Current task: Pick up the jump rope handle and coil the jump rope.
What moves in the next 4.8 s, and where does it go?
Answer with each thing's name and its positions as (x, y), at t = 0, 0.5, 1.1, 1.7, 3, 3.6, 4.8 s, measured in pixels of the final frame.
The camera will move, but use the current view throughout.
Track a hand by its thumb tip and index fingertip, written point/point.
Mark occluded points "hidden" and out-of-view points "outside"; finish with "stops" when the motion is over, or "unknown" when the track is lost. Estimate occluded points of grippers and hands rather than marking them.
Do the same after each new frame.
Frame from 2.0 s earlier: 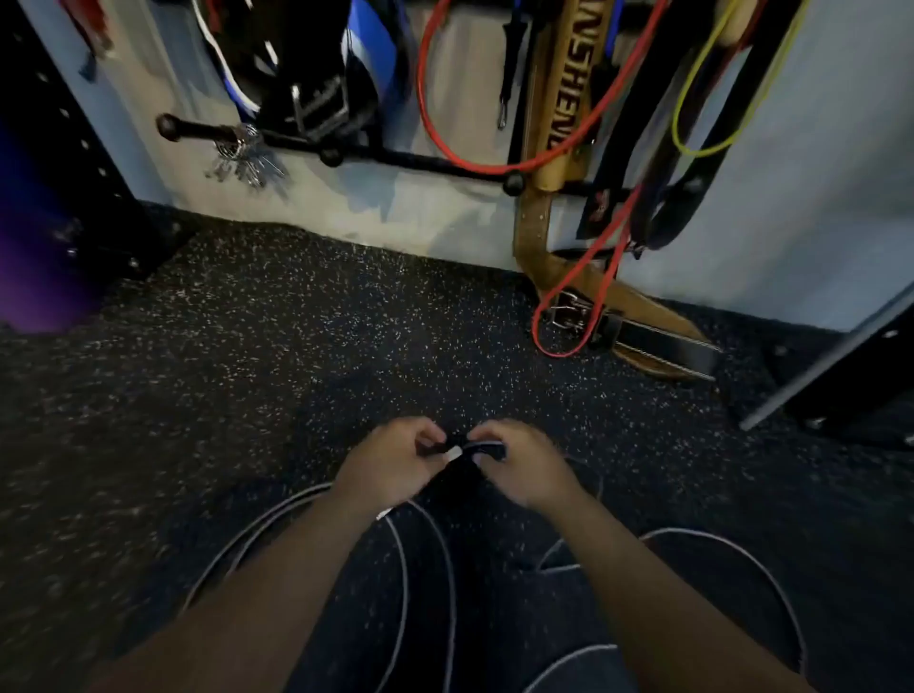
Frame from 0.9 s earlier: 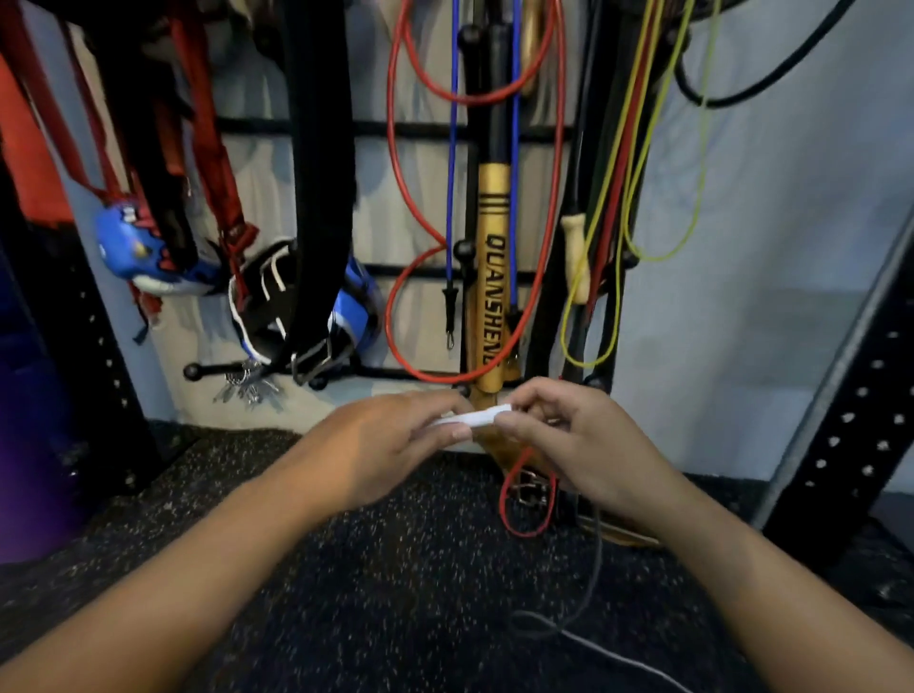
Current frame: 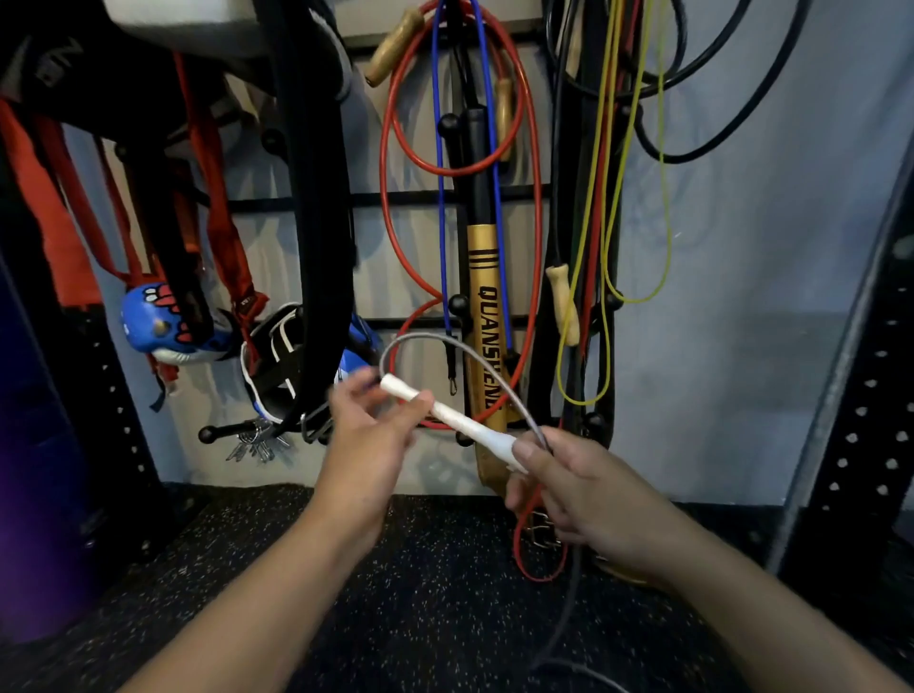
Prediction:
gray jump rope with white handles: (457, 420) (497, 453) (487, 463) (460, 403) (496, 403) (475, 390) (517, 415)
left hand: (426, 389)/(386, 363) (531, 473)/(539, 434) (480, 388)/(508, 395) (390, 368)/(430, 363) (444, 345)/(476, 369) (435, 351)/(470, 357) (551, 437)/(559, 345)
right hand: (515, 442)/(503, 469) (516, 439)/(522, 436) (556, 397)/(532, 411) (517, 432)/(503, 458) (604, 384)/(585, 441) (521, 406)/(502, 399) (502, 400)/(519, 392)

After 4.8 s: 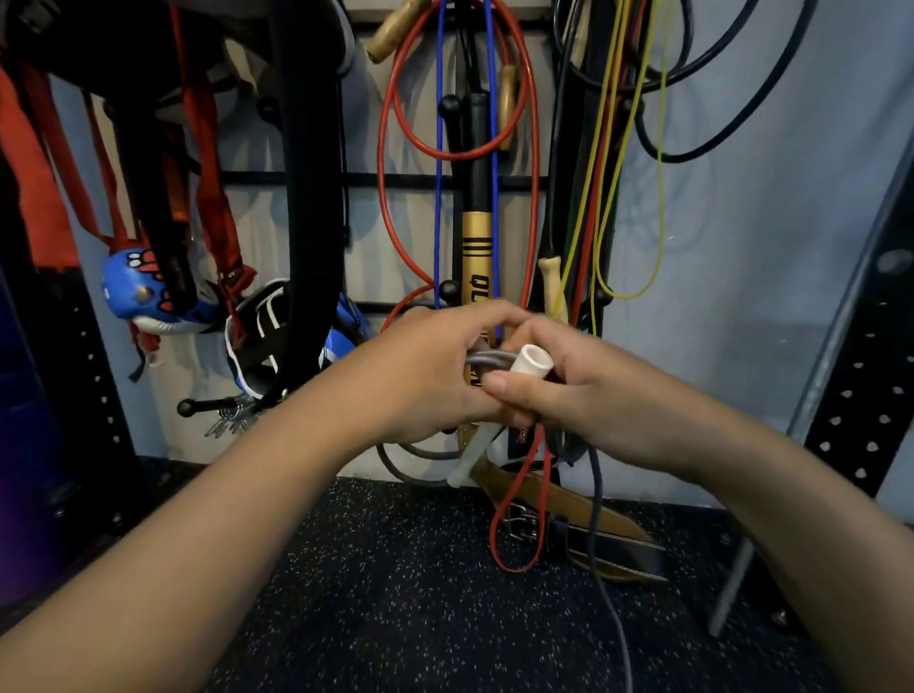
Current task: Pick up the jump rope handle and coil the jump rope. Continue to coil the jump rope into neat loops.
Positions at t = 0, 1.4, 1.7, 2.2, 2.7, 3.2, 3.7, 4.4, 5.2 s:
gray jump rope with white handles: (497, 393) (537, 334) (516, 385) (529, 361) (458, 238) (540, 265) (564, 390) (521, 313) (537, 332)
left hand: (529, 417)/(544, 327) (489, 326)/(481, 280) (579, 353)/(565, 326) (545, 284)/(507, 375) (371, 144)/(412, 176) (499, 251)/(520, 255) (605, 380)/(598, 234) (497, 243)/(489, 248) (446, 291)/(446, 287)
right hand: (483, 376)/(501, 370) (593, 290)/(592, 331) (528, 343)/(541, 374) (562, 335)/(542, 322) (569, 294)/(502, 316) (606, 270)/(592, 292) (574, 356)/(613, 374) (628, 279)/(565, 335) (603, 282)/(597, 330)

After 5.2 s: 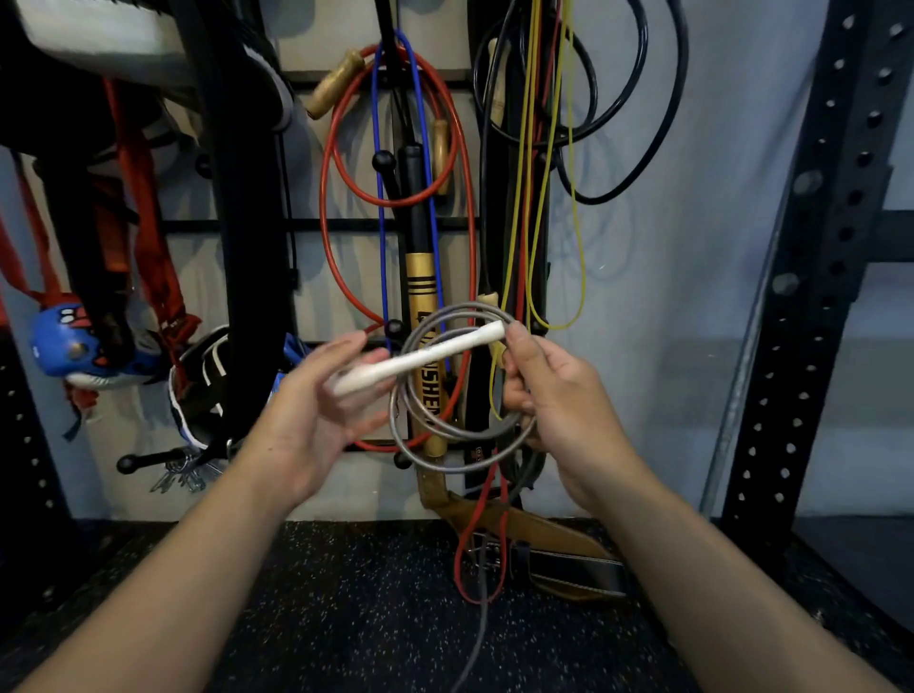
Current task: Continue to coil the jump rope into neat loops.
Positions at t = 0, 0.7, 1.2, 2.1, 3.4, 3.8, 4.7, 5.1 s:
gray jump rope with white handles: (457, 374) (454, 482) (456, 362) (460, 366) (462, 516) (454, 517) (459, 307) (447, 322)
left hand: (370, 342)/(375, 335) (483, 438)/(469, 448) (382, 294)/(394, 339) (434, 362)/(424, 343) (505, 431)/(463, 428) (474, 440)/(429, 481) (431, 336)/(452, 333) (436, 351)/(471, 342)
right hand: (511, 327)/(507, 371) (460, 394)/(473, 418) (573, 314)/(475, 402) (493, 339)/(497, 371) (430, 464)/(457, 483) (466, 444)/(485, 440) (484, 334)/(465, 366) (468, 341)/(437, 362)

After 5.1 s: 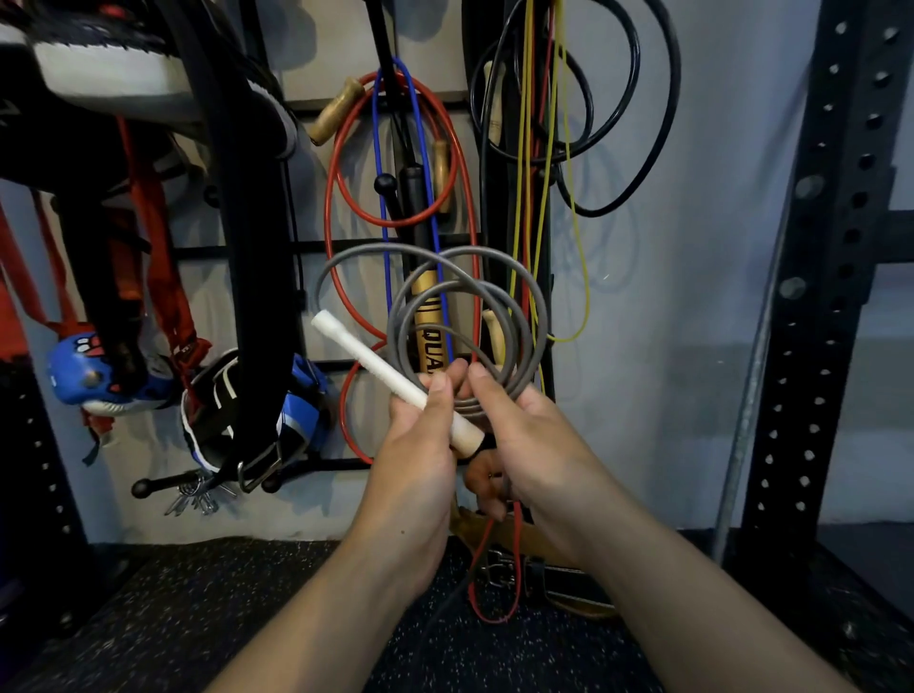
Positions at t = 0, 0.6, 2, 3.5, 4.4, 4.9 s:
gray jump rope with white handles: (450, 343) (505, 348) (474, 518) (481, 493) (430, 373) (417, 337)
left hand: (440, 372)/(474, 362) (412, 353)/(374, 314) (524, 455)/(500, 450) (507, 437)/(500, 414) (364, 296)/(390, 367) (366, 325)/(443, 347)
right hand: (471, 361)/(441, 383) (533, 358)/(538, 388) (503, 354)/(498, 399) (464, 450)/(467, 435) (562, 363)/(548, 448) (449, 401)/(438, 397)

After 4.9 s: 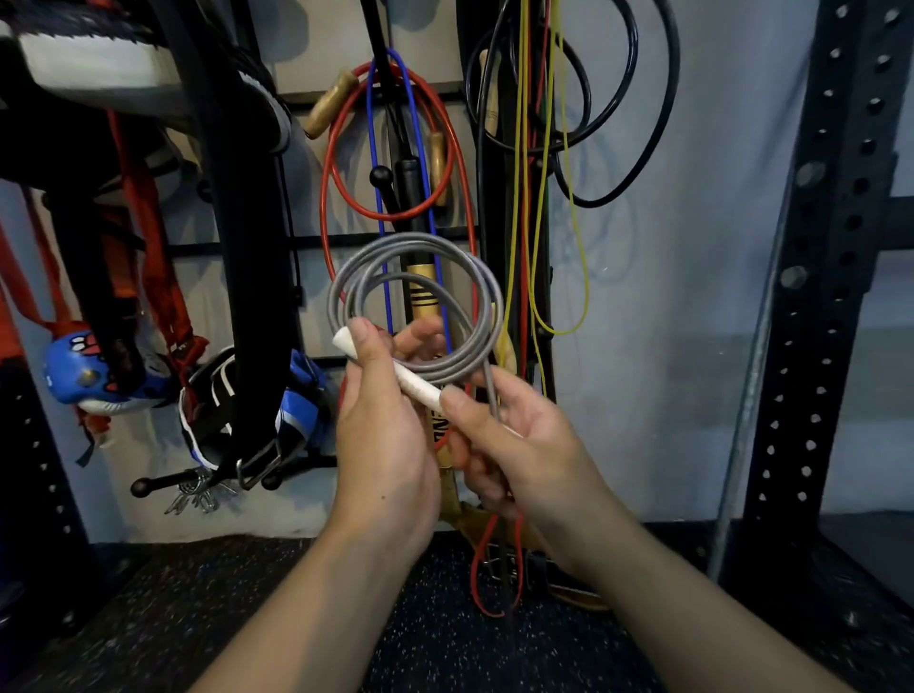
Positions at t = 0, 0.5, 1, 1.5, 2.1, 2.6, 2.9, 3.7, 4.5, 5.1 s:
gray jump rope with white handles: (414, 329) (451, 340) (471, 422) (484, 488) (487, 542) (484, 522) (495, 518) (473, 373) (484, 358) (477, 366)
left hand: (363, 317)/(441, 337) (421, 355)/(476, 364) (469, 365)/(436, 307) (496, 371)/(475, 394) (503, 490)/(488, 499) (485, 445)/(465, 486) (506, 540)/(481, 500) (446, 352)/(448, 392) (453, 356)/(474, 367) (456, 370)/(457, 392)
right hand: (448, 393)/(437, 389) (492, 360)/(477, 373) (486, 396)/(516, 431) (452, 461)/(489, 472) (454, 508)/(491, 499) (489, 472)/(508, 411) (490, 458)/(524, 428) (534, 344)/(503, 328) (462, 398)/(455, 417) (466, 416)/(453, 450)

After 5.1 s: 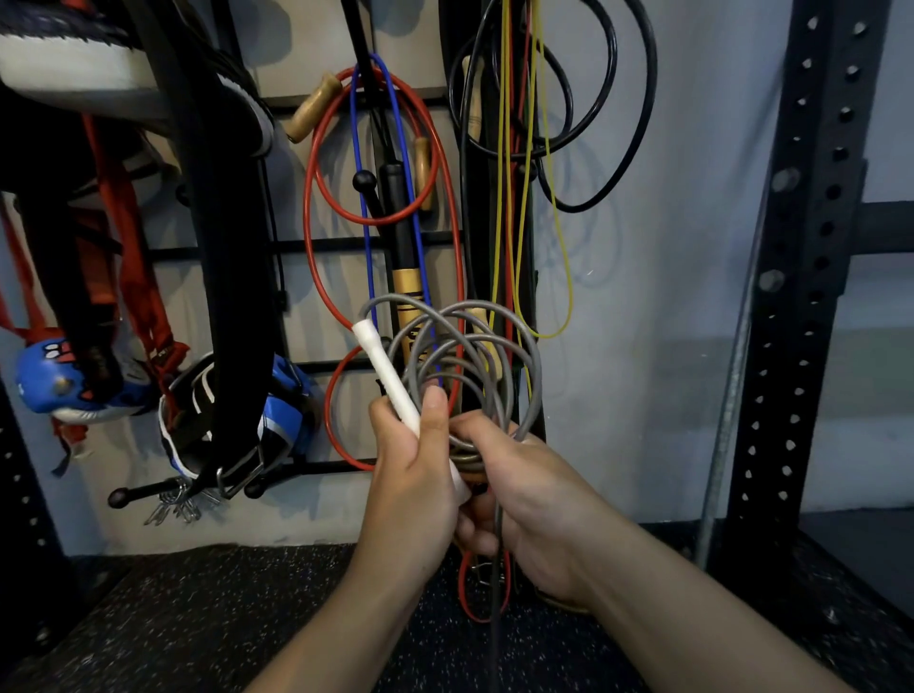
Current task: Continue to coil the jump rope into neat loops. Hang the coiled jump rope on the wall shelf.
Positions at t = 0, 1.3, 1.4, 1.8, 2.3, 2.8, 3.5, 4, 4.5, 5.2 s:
gray jump rope with white handles: (457, 372) (479, 459) (478, 457) (478, 479) (466, 537) (403, 401) (423, 377) (438, 378) (447, 463) (430, 468)
left hand: (435, 376)/(437, 397) (520, 525)/(513, 474) (521, 489)/(502, 451) (530, 498)/(494, 429) (540, 512)/(524, 474) (380, 328)/(390, 342) (387, 337)/(398, 328) (403, 355)/(408, 345) (445, 462)/(445, 331) (460, 444)/(445, 444)
right hand: (447, 421)/(433, 457) (492, 466)/(517, 469) (494, 457)/(516, 466) (478, 474)/(517, 470) (443, 420)/(484, 405) (532, 307)/(478, 389) (454, 351)/(445, 389) (463, 351)/(458, 368) (423, 435)/(433, 431) (453, 373)/(468, 371)

